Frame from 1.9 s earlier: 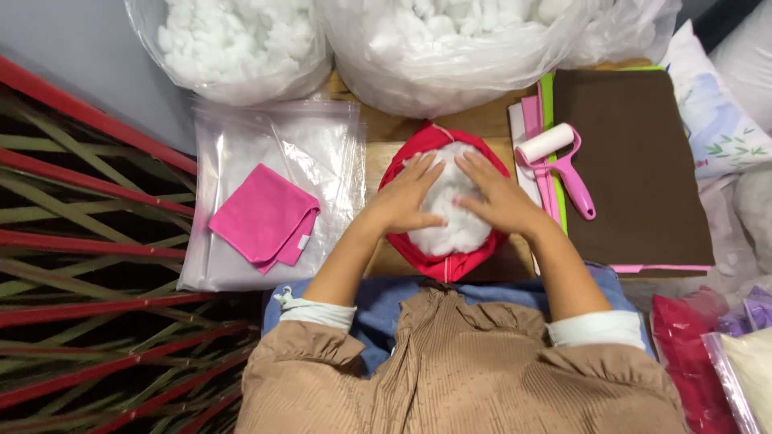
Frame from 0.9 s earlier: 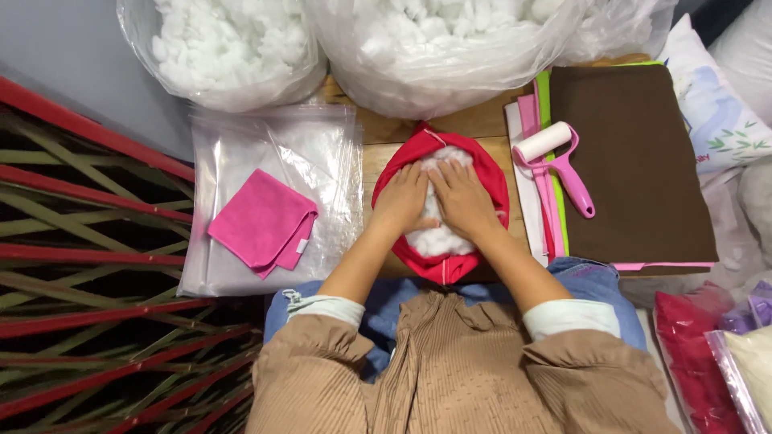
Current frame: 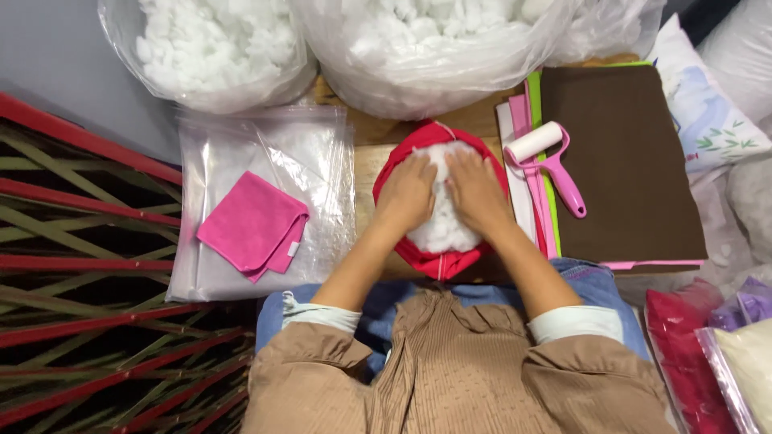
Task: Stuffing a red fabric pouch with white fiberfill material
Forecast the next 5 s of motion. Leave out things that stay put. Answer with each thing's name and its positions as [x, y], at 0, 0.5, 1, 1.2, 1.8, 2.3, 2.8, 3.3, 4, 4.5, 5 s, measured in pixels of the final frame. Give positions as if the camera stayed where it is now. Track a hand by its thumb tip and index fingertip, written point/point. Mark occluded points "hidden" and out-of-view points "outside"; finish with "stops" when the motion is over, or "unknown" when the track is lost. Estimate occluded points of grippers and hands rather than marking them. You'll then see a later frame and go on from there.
left hand: [427, 188]/[434, 164] [444, 246]/[449, 181] [435, 230]/[435, 167] [441, 232]/[438, 166] [459, 247]/[454, 185] [463, 188]/[441, 155] [436, 211]/[440, 154] [419, 196]/[417, 158] [424, 241]/[431, 180] [387, 187]/[384, 187] [397, 166]/[386, 156]
right hand: [449, 180]/[447, 153] [477, 238]/[476, 228] [488, 212]/[492, 203] [477, 202]/[477, 197] [478, 210]/[478, 194] [482, 195]/[476, 189] [448, 198]/[453, 161] [442, 204]/[447, 163] [444, 235]/[444, 178] [499, 178]/[504, 177] [516, 187]/[520, 190]

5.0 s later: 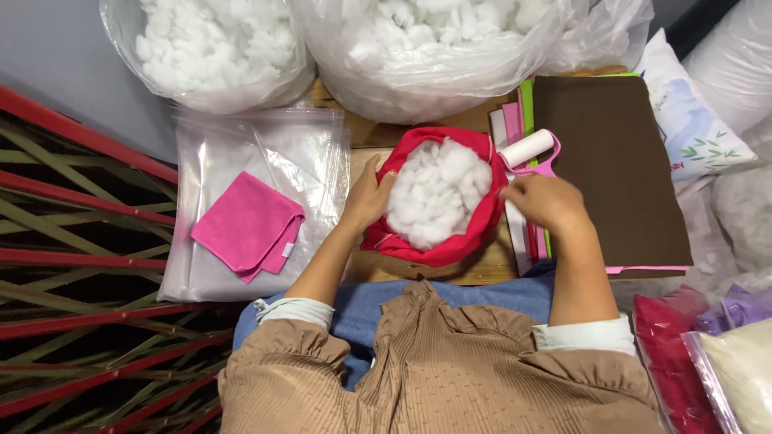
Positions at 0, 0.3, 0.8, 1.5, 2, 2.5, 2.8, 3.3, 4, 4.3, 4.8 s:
red fabric pouch with white fiberfill: [435, 197] [437, 198] [438, 165] [437, 194] [441, 195] [438, 194] [446, 169] [449, 182] [450, 177] [452, 174] [449, 197]
left hand: [392, 170]/[382, 161] [407, 201]/[392, 208] [348, 180]/[363, 161] [360, 209]/[368, 153] [409, 187]/[403, 155] [383, 188]/[357, 174] [363, 163]/[362, 146] [347, 157]/[355, 145] [345, 159]/[344, 124] [298, 163]/[298, 130] [321, 163]/[333, 148]
right hand: [508, 192]/[512, 195] [474, 147]/[479, 142] [515, 149]/[521, 143] [502, 173]/[508, 159] [477, 161]/[479, 143] [503, 168]/[522, 150] [546, 150]/[544, 145] [573, 145]/[566, 134] [580, 147]/[578, 118] [616, 164]/[609, 118] [578, 165]/[570, 136]

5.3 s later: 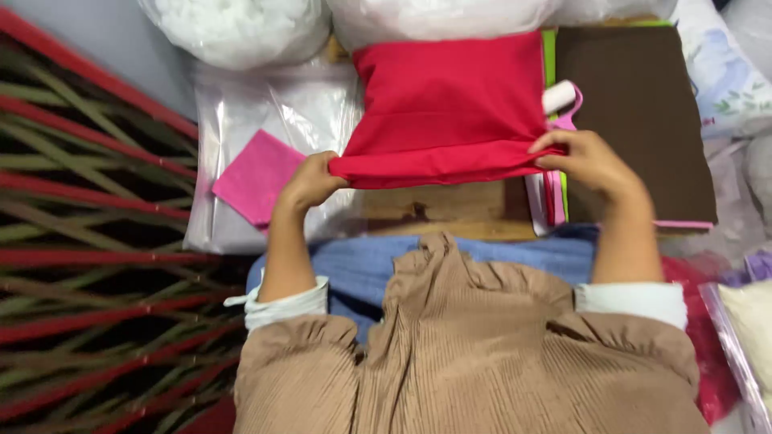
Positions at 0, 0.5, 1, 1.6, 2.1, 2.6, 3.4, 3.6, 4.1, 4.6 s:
red fabric pouch with white fiberfill: [449, 115] [447, 147] [435, 165] [435, 178] [426, 151] [433, 159] [473, 185] [452, 231] [453, 154] [438, 181]
left hand: [347, 184]/[345, 174] [365, 204]/[353, 191] [338, 219]/[326, 214] [425, 171]/[421, 146] [414, 134]/[404, 110] [416, 142]/[408, 117] [282, 176]/[285, 155] [324, 163]/[332, 146] [328, 242]/[340, 228] [418, 178]/[417, 171]
right hand: [539, 164]/[534, 151] [535, 187]/[538, 171] [527, 211]/[525, 198] [437, 166]/[450, 140] [430, 122]/[432, 102] [445, 154]/[444, 130] [662, 139]/[679, 134] [606, 169]/[597, 144] [590, 206]/[571, 198] [439, 177]/[433, 159]

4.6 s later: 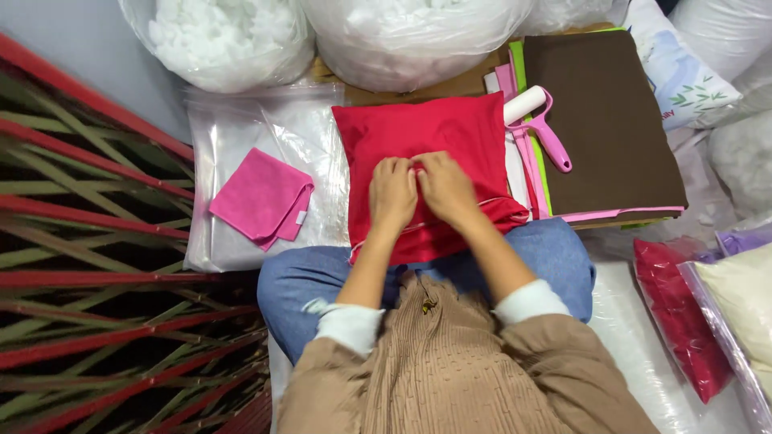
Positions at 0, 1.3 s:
left hand: [407, 175]/[406, 170] [404, 116]/[395, 102]
right hand: [426, 174]/[420, 158] [415, 108]/[414, 89]

